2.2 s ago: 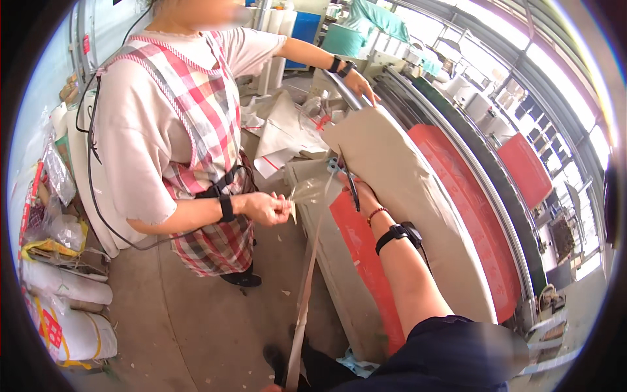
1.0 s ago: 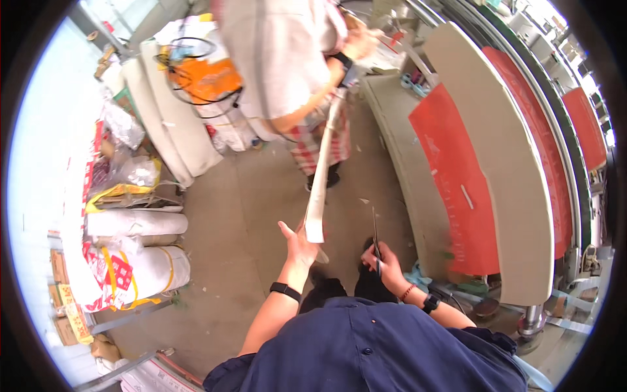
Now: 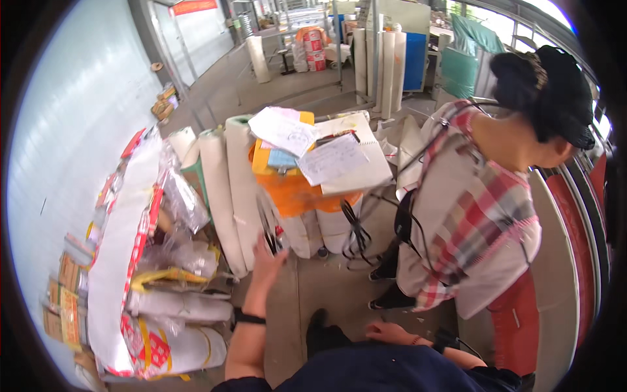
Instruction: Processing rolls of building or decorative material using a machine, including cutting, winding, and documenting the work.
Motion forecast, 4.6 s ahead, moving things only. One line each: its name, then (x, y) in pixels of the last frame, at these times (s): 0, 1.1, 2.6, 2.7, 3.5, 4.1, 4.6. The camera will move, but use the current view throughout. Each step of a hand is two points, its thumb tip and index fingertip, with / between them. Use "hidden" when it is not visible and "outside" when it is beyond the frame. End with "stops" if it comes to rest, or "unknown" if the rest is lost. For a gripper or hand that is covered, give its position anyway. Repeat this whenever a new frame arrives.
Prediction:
black-handled scissors: (268, 231) (292, 145) (292, 145) (292, 145) (292, 145) hidden hidden
white printed roll of sheet material: (554, 274) (554, 274) (548, 288) (548, 288) (515, 303) (556, 287) (543, 317)
left hand: (287, 251)/(268, 231) (495, 288)/(492, 296) (510, 199)/(508, 208) (506, 201)/(504, 210) (377, 262)/(373, 262) (574, 210)/(574, 205) (573, 272)/(574, 271)
right hand: (369, 338)/(368, 330) (490, 387)/(486, 381) unknown

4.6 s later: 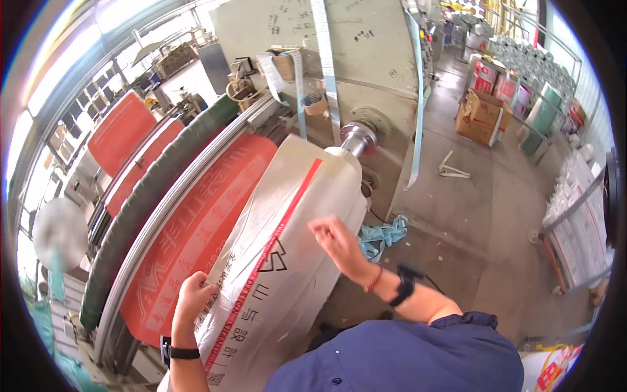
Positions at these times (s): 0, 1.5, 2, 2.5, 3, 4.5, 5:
white printed roll of sheet material: (279, 269) (279, 263) (271, 256) (281, 240) (278, 252) (312, 211) (307, 208)
left hand: (216, 288)/(212, 284) (246, 280)/(245, 274) (224, 284)/(221, 289) (225, 296)/(221, 295) (246, 294)/(219, 293) (247, 291)/(224, 287) (240, 290)/(225, 287)
right hand: (321, 236)/(315, 229) (300, 251)/(281, 251) (297, 275)/(294, 282) (318, 156)/(322, 157) (327, 81)/(329, 71) (429, 57)/(426, 49) (414, 17)/(415, 11)

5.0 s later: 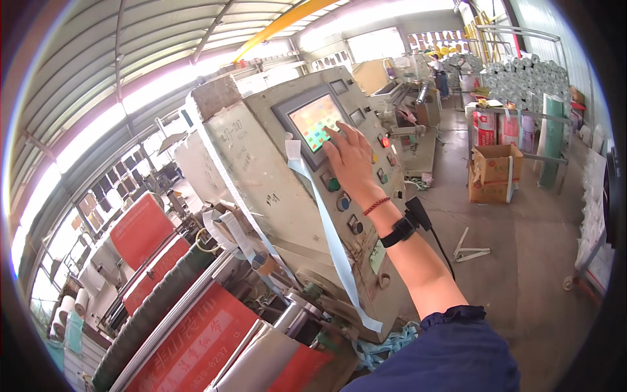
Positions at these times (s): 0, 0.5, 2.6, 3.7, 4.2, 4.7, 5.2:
white printed roll of sheet material: (257, 367) outside outside hidden hidden hidden hidden
right hand: (325, 146)/(329, 130) (277, 338)/(269, 316) (231, 331)/(243, 326) unknown

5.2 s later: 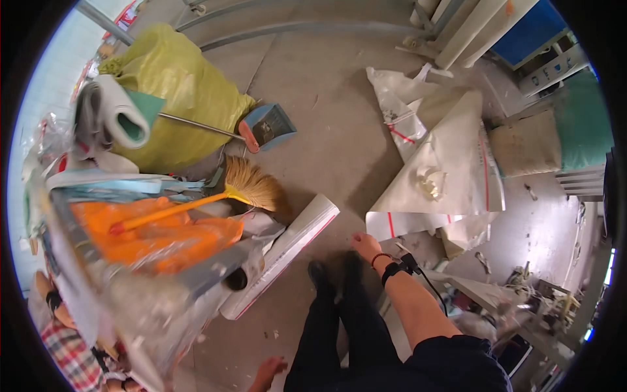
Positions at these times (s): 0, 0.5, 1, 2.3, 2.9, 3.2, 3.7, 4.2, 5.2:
white printed roll of sheet material: (282, 255) (290, 248) (285, 339) (185, 359) (116, 316) stops
white printed paper form: (85, 311) (85, 311) (85, 311) (85, 311) (85, 311) (85, 311) (85, 311) (96, 324) (110, 329)
left hand: (280, 358)/(285, 360) (278, 344)/(279, 347) outside outside outside outside (113, 381)/(119, 377) (110, 356)/(119, 356) (114, 368)/(111, 351)
right hand: (353, 241)/(356, 235) (326, 216)/(335, 211) (303, 384)/(297, 374) outside outside outside/(133, 391) outside/(139, 386) (122, 367)/(118, 357) (158, 384)/(152, 377)

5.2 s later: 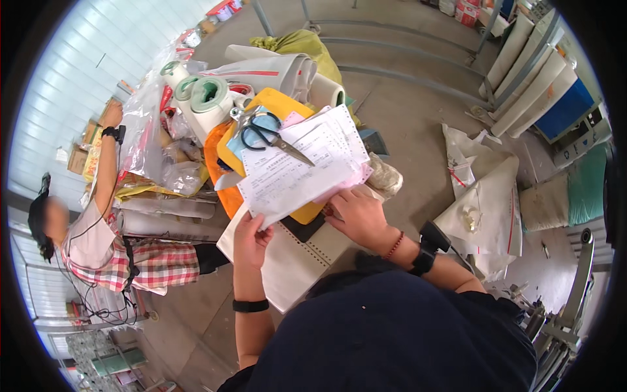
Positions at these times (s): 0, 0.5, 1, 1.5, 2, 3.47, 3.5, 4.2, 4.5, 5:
white printed paper form: (289, 181) (294, 211) (330, 239) (333, 234) (329, 239) (333, 240) (334, 239) (334, 231) stops
red pen with yellow string: (327, 211) (354, 215) (407, 174) (465, 153) (499, 193) (357, 219) (356, 219) (362, 230) stops
left hand: (260, 214)/(261, 203) (272, 257)/(275, 249) (303, 280)/(308, 269) (306, 276)/(311, 266) (300, 282)/(306, 271) (312, 280)/(309, 270) (311, 281)/(307, 271) (346, 270)/(344, 251) (348, 269)/(342, 252) (353, 270)/(344, 249)
right hand: (331, 216)/(336, 206) (369, 221)/(368, 209) (440, 163)/(426, 166) (463, 153)/(468, 151) (517, 182)/(499, 180) (335, 226)/(334, 223) (334, 227)/(334, 224) (338, 235)/(340, 232) stops

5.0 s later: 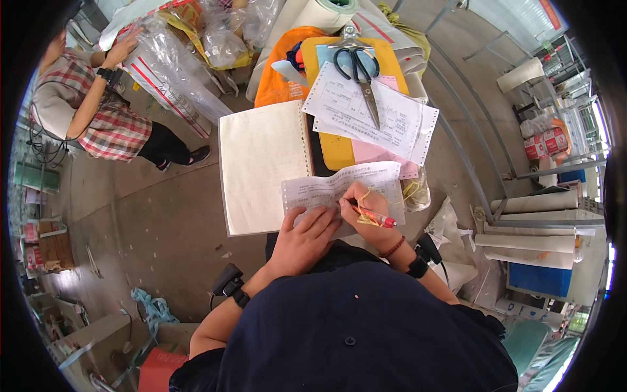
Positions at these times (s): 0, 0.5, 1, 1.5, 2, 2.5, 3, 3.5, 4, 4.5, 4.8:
red pen with yellow string: (371, 214) (372, 214) (378, 211) (380, 209) (379, 210) (383, 210) (385, 212) (385, 208) (399, 196) (424, 212) (411, 227)
left hand: (328, 242)/(341, 218) (329, 241)/(337, 221) (331, 242)/(338, 222) (331, 242)/(338, 221) (331, 242)/(338, 221) (331, 242)/(338, 222) (331, 242)/(338, 222) (331, 242)/(338, 222) (295, 212)/(274, 191) (279, 192)/(275, 201) (274, 187)/(271, 200)
right hand: (343, 202)/(350, 202) (345, 201)/(352, 201) (349, 200)/(356, 200) (351, 200)/(358, 202) (353, 199)/(360, 200) (356, 197)/(362, 199) (358, 198)/(364, 199) (358, 198)/(364, 200) (373, 186)/(375, 192) (400, 187)/(397, 180) (397, 197)/(398, 190)

